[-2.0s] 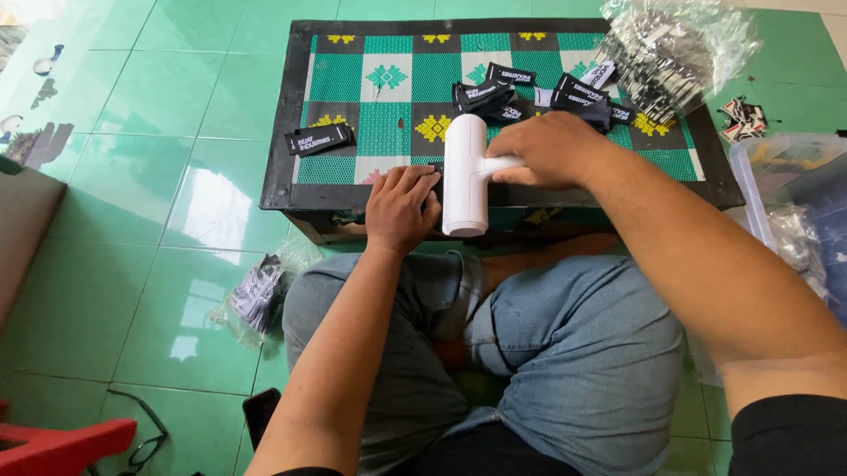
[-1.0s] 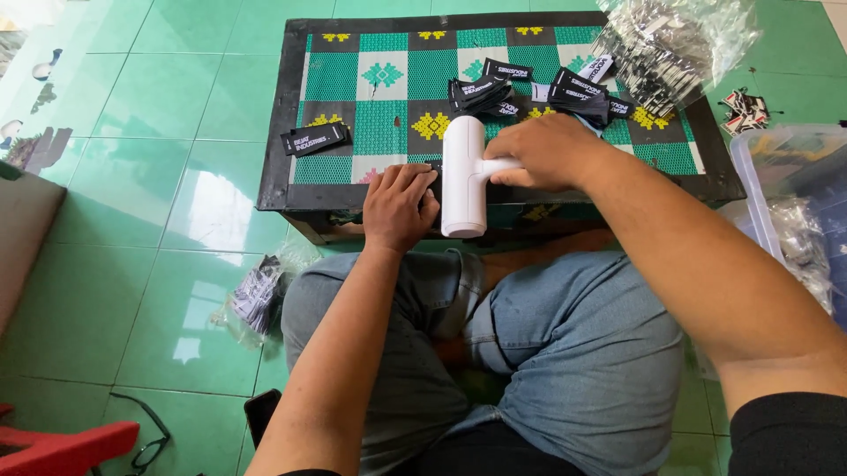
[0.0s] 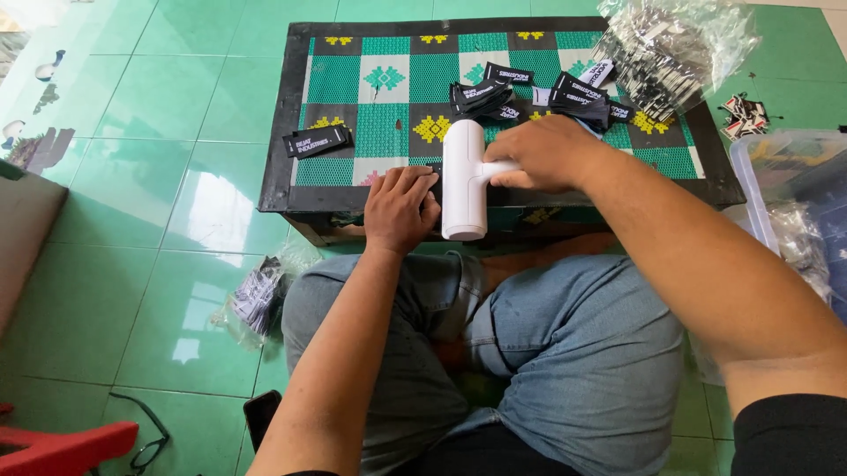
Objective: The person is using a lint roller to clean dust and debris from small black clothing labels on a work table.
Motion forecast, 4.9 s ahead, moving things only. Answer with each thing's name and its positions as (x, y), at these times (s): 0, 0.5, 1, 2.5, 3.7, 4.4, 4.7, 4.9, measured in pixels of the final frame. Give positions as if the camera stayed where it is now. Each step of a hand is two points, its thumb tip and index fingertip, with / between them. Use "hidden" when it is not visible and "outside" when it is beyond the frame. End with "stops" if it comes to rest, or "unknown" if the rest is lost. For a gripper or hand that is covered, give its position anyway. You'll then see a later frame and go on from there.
white lint roller: (466, 178) (494, 177) (473, 188) (533, 164) (516, 175) (445, 185) (460, 188) (463, 188)
black clothing label with white back: (438, 171) (451, 169) (441, 170) (452, 196) (445, 171) (420, 169) (429, 174) (434, 172)
left hand: (430, 193)/(434, 178) (430, 192)/(434, 177) (429, 194)/(434, 177) (432, 212)/(433, 198) (412, 174)/(412, 155) (416, 196)/(420, 185) (416, 194)/(421, 184) (425, 200)/(432, 185)
right hand: (495, 179)/(497, 171) (521, 174)/(523, 167) (502, 185)/(500, 178) (572, 176)/(567, 159) (552, 181)/(545, 173) (472, 187)/(474, 180) (488, 190)/(490, 181) (491, 189)/(493, 182)

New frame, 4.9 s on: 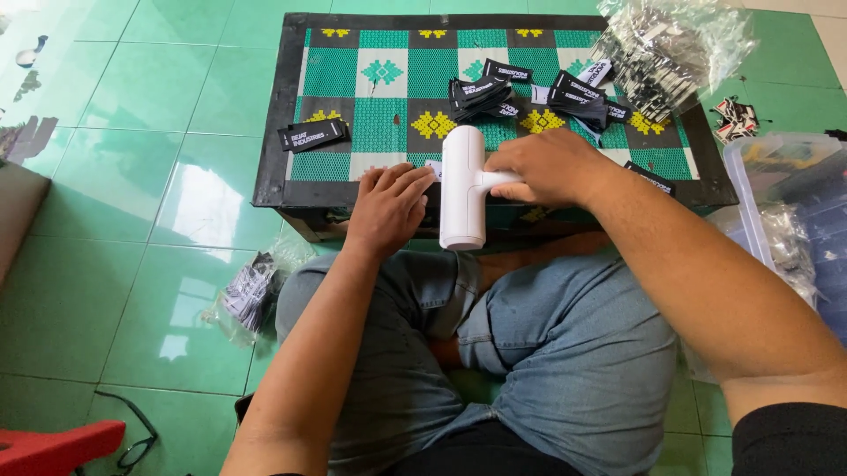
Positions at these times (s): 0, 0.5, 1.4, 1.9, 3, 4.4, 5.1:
white lint roller: (464, 186) (473, 188) (468, 191) (473, 180) (462, 193) (487, 188) (462, 188)
left hand: (425, 198)/(431, 183) (432, 203)/(432, 181) (431, 203)/(427, 179) (433, 201)/(428, 179) (431, 202)/(425, 181) (438, 212)/(429, 176) (432, 215)/(423, 176)
right hand: (493, 187)/(495, 180) (500, 191)/(504, 183) (496, 196)/(499, 183) (506, 179)/(505, 175) (489, 196)/(491, 188) (519, 196)/(517, 180) (490, 195)/(489, 182)

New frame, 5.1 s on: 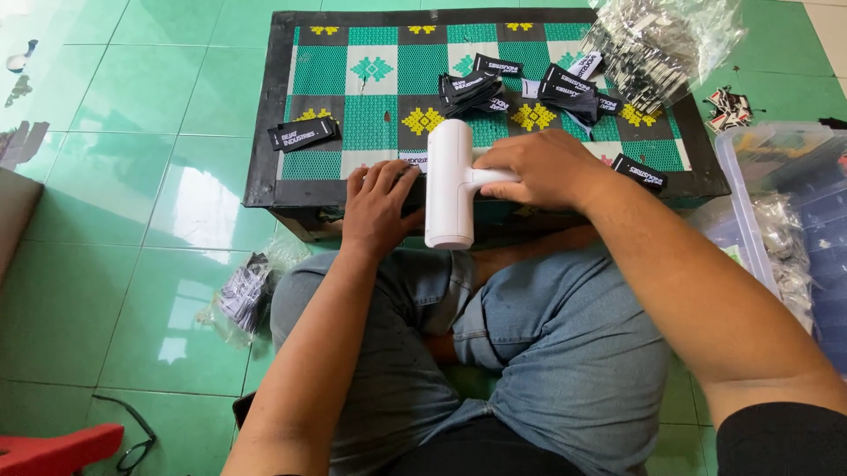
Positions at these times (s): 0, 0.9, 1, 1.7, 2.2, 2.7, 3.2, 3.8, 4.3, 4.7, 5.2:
white lint roller: (451, 182) (465, 184) (471, 184) (467, 188) (449, 183) (468, 189) (443, 185) (454, 172) (461, 189) (454, 181) (469, 176)
right hand: (479, 189)/(479, 177) (493, 186)/(497, 181) (498, 185)/(503, 177) (493, 187)/(497, 181) (477, 187)/(483, 176) (494, 187)/(498, 182) (469, 185)/(472, 177) (484, 174)/(483, 163) (489, 190)/(487, 181) (480, 184)/(483, 174) (501, 168)/(502, 163)

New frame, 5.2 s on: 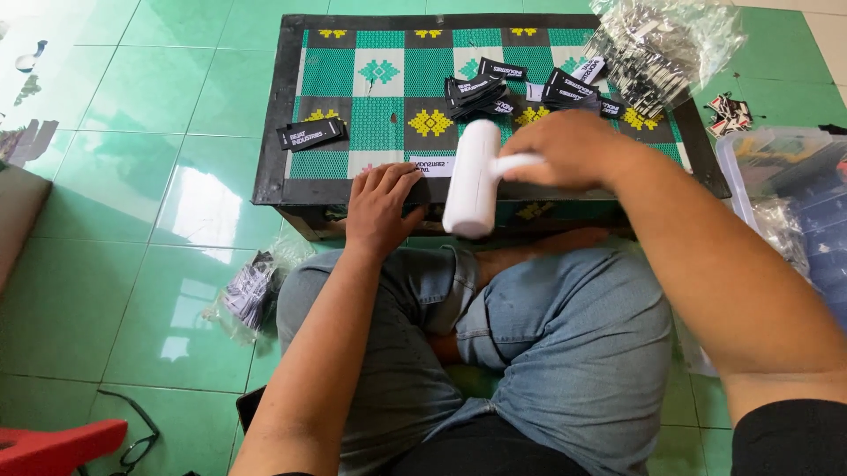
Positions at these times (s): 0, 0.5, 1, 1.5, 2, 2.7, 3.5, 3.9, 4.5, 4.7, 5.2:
white lint roller: (475, 176) (499, 110) (482, 119) (440, 181) (458, 184) (460, 188) (519, 154) (493, 153) (517, 139) (531, 132) (531, 131)
black clothing label with white back: (431, 167) (435, 166) (435, 165) (415, 159) (424, 165) (423, 164) (428, 194) (313, 129) stops
black clothing label: (474, 86) (474, 86) (474, 86) (474, 86) (474, 86) (474, 86) (474, 86) (474, 86) (474, 86) (474, 86) (498, 82)
left hand: (423, 205)/(418, 176) (425, 204)/(419, 175) (425, 204)/(419, 175) (417, 199)/(416, 173) (422, 204)/(416, 174) (421, 206)/(414, 174) (405, 190)/(406, 186) (291, 124)/(294, 116) (411, 100)/(406, 84) (471, 87)/(468, 69) (488, 86)/(478, 99)
right hand: (506, 168)/(508, 164) (529, 123)/(518, 136) (510, 124)/(500, 136) (474, 193)/(466, 170) (492, 194)/(484, 173) (493, 199)/(485, 178) (549, 176)/(544, 156) (519, 169)/(520, 154) (531, 167)/(541, 146) (547, 159)/(552, 139) (547, 159)/(551, 138)

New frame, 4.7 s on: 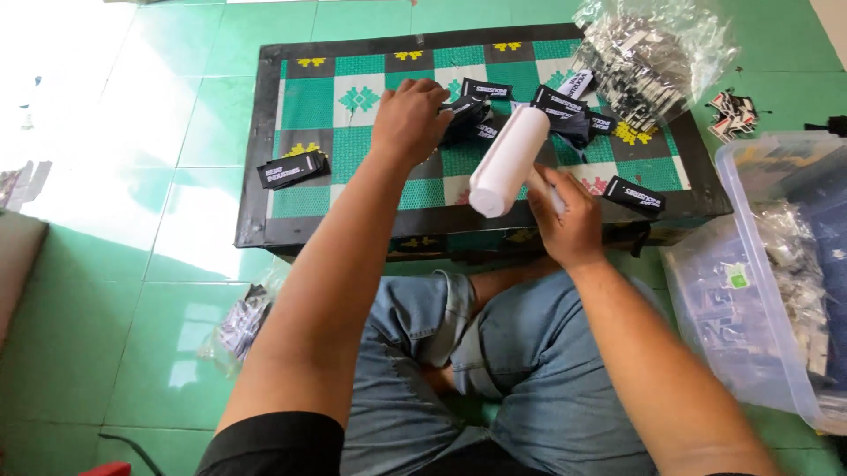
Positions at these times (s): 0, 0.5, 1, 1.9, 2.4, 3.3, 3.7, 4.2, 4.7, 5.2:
white lint roller: (511, 161) (511, 161) (509, 160) (450, 211) (442, 216) (448, 224) (471, 222) (441, 222) (470, 219) (442, 221)
black clothing label: (466, 107) (479, 105) (450, 193) (420, 192) (413, 191) (419, 193) (429, 195) (413, 194) (429, 194) (414, 191)
left hand: (450, 111)/(446, 92) (469, 109)/(460, 121) (435, 208)/(434, 198) (425, 218)/(424, 198) (420, 218)/(420, 199) stops
right hand: (529, 189)/(534, 167) (528, 189)/(532, 166) (526, 186)/(531, 165) (486, 219)/(477, 198) (474, 222)/(468, 200) (477, 228)/(477, 209) (500, 223)/(498, 210) (469, 227)/(468, 207) (498, 220)/(498, 207) (470, 224)/(470, 206)

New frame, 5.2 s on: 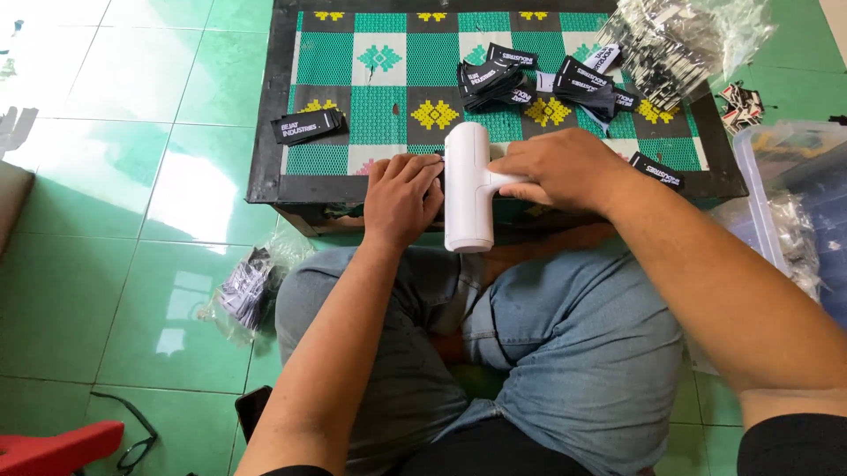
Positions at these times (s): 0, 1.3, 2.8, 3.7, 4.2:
white lint roller: (470, 186) (495, 185) (530, 186) (518, 192) (480, 192)
black clothing label: (439, 156) (451, 158) (451, 174) (447, 164) (434, 160)
right hand: (500, 190)/(498, 173) (528, 190)/(524, 174) (571, 195)/(562, 174) (559, 198)/(547, 180) (516, 202)/(509, 180)

